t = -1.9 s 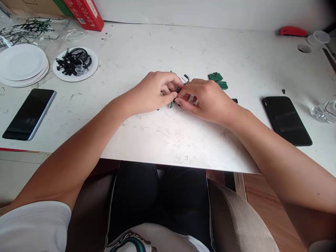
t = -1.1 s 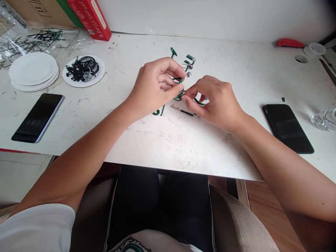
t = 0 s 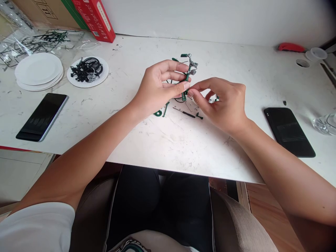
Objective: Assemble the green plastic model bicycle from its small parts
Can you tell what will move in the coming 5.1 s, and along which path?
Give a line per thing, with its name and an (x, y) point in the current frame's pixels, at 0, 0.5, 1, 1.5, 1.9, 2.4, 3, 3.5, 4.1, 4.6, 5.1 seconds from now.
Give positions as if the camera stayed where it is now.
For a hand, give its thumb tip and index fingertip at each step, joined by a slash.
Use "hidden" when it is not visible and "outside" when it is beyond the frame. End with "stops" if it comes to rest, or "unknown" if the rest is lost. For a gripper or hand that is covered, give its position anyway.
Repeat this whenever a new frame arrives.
green model bicycle frame: (184, 80) (182, 82) (185, 82) (185, 81) (182, 81) (183, 82) (184, 85) (185, 86) (185, 88) (186, 89) (191, 86)
left hand: (192, 83)/(188, 72) (185, 85)/(183, 73) (192, 84)/(188, 74) (194, 84)/(187, 74) (191, 85)/(187, 79) (193, 86)/(188, 79) (192, 91)/(188, 80) (193, 91)/(186, 83) (187, 92)/(193, 86) (192, 90)/(186, 81) (194, 78)/(197, 82)
right hand: (191, 91)/(188, 94) (189, 94)/(182, 96) (190, 96)/(186, 94) (190, 96)/(188, 93) (191, 94)/(186, 90) (196, 89)/(191, 90) (196, 90)/(188, 93) (194, 93)/(189, 94) (202, 90)/(189, 96) (202, 89)/(189, 96) (200, 86)/(197, 89)

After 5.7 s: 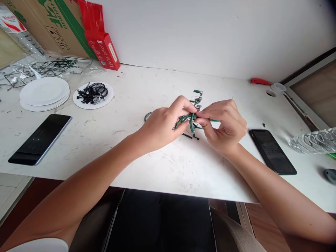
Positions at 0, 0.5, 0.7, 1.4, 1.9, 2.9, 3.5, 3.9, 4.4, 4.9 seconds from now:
green model bicycle frame: (191, 116) (190, 120) (191, 119) (173, 96) (173, 97) (190, 115) (189, 120) stops
left hand: (184, 123)/(192, 114) (193, 121)/(194, 120) (195, 122)/(196, 118) (179, 97)/(180, 93) (179, 99)/(181, 94) (197, 118)/(192, 109) (201, 122)/(195, 116) (202, 121)/(194, 117) (201, 122)/(196, 114) (198, 118)/(194, 113)
right hand: (195, 118)/(197, 116) (196, 120)/(196, 117) (196, 118)/(195, 115) (182, 128)/(180, 129) (180, 130)/(178, 133) (204, 111)/(200, 112) (197, 112)/(193, 114) (196, 112)/(192, 115) (196, 113)/(192, 114) (195, 114)/(191, 112)

